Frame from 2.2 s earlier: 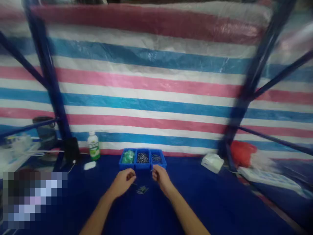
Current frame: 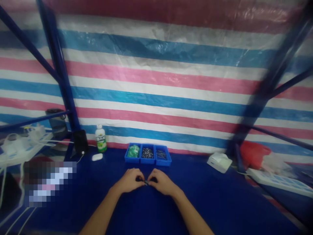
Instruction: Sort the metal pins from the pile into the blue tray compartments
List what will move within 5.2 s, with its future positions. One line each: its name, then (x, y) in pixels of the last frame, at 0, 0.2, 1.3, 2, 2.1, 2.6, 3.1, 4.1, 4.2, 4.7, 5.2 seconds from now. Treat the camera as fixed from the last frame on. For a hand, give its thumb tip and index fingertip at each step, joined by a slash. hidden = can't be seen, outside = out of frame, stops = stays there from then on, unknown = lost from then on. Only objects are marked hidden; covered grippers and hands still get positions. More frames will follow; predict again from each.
left hand: (145, 183)/(145, 182) (145, 183)/(144, 182) (143, 176)/(143, 176) (142, 174)/(142, 175) (142, 174)/(142, 175) (143, 179)/(144, 180) (143, 176)/(144, 177) (141, 179)/(142, 179) (141, 178)/(142, 180) stops
right hand: (150, 183)/(147, 182) (150, 182)/(147, 182) (155, 166)/(151, 165) (164, 156)/(164, 162) (162, 157)/(162, 157) (149, 179)/(148, 179) (151, 167)/(151, 167) (151, 176)/(150, 175) (150, 180)/(149, 179) (150, 180)/(149, 178) (149, 180)/(148, 181)

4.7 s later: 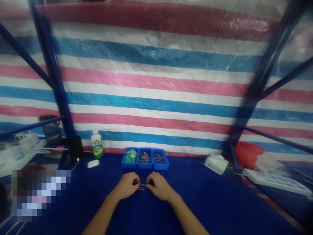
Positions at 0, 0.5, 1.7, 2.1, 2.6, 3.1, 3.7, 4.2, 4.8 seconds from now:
right hand: (148, 185)/(147, 184) (147, 186)/(146, 186) (151, 168)/(152, 168) (152, 170)/(151, 167) (161, 161)/(158, 165) (146, 189)/(145, 187) (147, 182)/(146, 182) (155, 167)/(155, 166) (164, 160)/(164, 168)

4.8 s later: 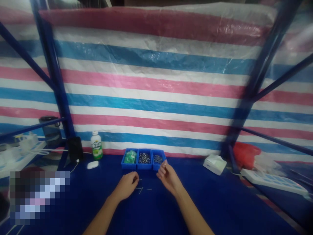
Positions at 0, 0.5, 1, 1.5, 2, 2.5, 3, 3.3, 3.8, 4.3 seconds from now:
left hand: (138, 178)/(138, 181) (139, 178)/(139, 180) (141, 177)/(142, 179) (138, 169)/(140, 171) (139, 173)/(139, 174) (141, 189)/(141, 190) (141, 187)/(142, 189) (140, 190)/(142, 185) (140, 187)/(141, 189) (139, 185)/(141, 187)
right hand: (164, 161)/(164, 169) (163, 159)/(160, 165) (145, 179)/(143, 178) (158, 166)/(157, 167) (158, 165)/(156, 168) (151, 183)/(148, 183) (161, 165)/(159, 165) (159, 164)/(161, 172) (143, 190)/(145, 186) (149, 188)/(147, 189)

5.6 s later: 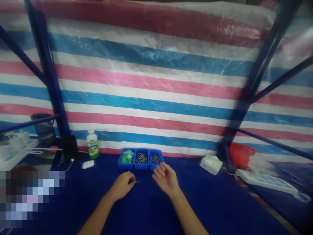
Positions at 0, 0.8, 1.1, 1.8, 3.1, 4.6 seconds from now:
blue plastic tray: (142, 159) (142, 159) (142, 159) (142, 159) (143, 158) (152, 176)
heap of silver metal pins: (142, 158) (142, 158) (142, 158) (142, 158) (142, 158) (152, 176)
left hand: (134, 181)/(135, 183) (139, 179)/(140, 179) (139, 177)/(139, 179) (138, 172)/(138, 176) (142, 165)/(143, 163) (143, 176)/(137, 169)
right hand: (163, 163)/(164, 171) (143, 173)/(145, 183) (142, 173)/(144, 182) (157, 162)/(157, 170) (148, 168)/(149, 177) (155, 178)/(160, 172)

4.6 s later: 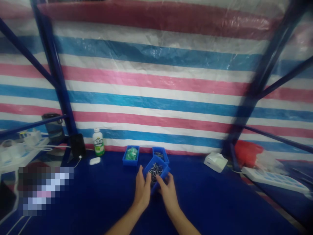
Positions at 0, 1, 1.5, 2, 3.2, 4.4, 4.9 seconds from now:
blue plastic tray: (156, 172) (151, 170) (149, 171) (148, 171) (164, 164) (144, 154) (144, 154)
heap of silver metal pins: (156, 172) (148, 180) (146, 180) (147, 191) stops
left hand: (147, 172)/(141, 165) (139, 173)/(139, 166) (138, 174)/(138, 166) unknown
right hand: (159, 174)/(163, 169) (152, 181)/(158, 167) (151, 184)/(157, 168) (152, 183)/(158, 167) (167, 175)/(173, 161) unknown

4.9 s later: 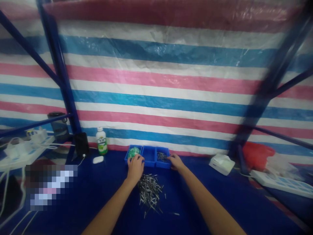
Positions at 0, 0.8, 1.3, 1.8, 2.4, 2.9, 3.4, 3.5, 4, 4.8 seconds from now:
blue plastic tray: (134, 154) (134, 154) (134, 154) (134, 154) (134, 154) (134, 154) (134, 154) (135, 154) (135, 150) (194, 181)
blue plastic tray: (163, 157) (173, 166) (161, 166) (152, 165) (153, 167) (168, 161) (164, 157) stops
bunch of green plastic pieces: (134, 153) (134, 153) (134, 153) (134, 153) (134, 153) (134, 153) (134, 153) (135, 152) (135, 149) (192, 178)
left hand: (143, 162)/(145, 160) (152, 185)/(152, 172) (149, 180)/(145, 166) (145, 174)/(148, 167) (147, 175)/(149, 168) (146, 176)/(149, 170) (136, 162)/(132, 158) (135, 161)/(132, 159) (136, 160)/(132, 157) (181, 216)/(182, 214)
right hand: (167, 156)/(169, 157) (178, 170)/(183, 167) (165, 172)/(170, 165) (158, 179)/(159, 170) (160, 180)/(161, 170) (174, 156)/(175, 157) unknown

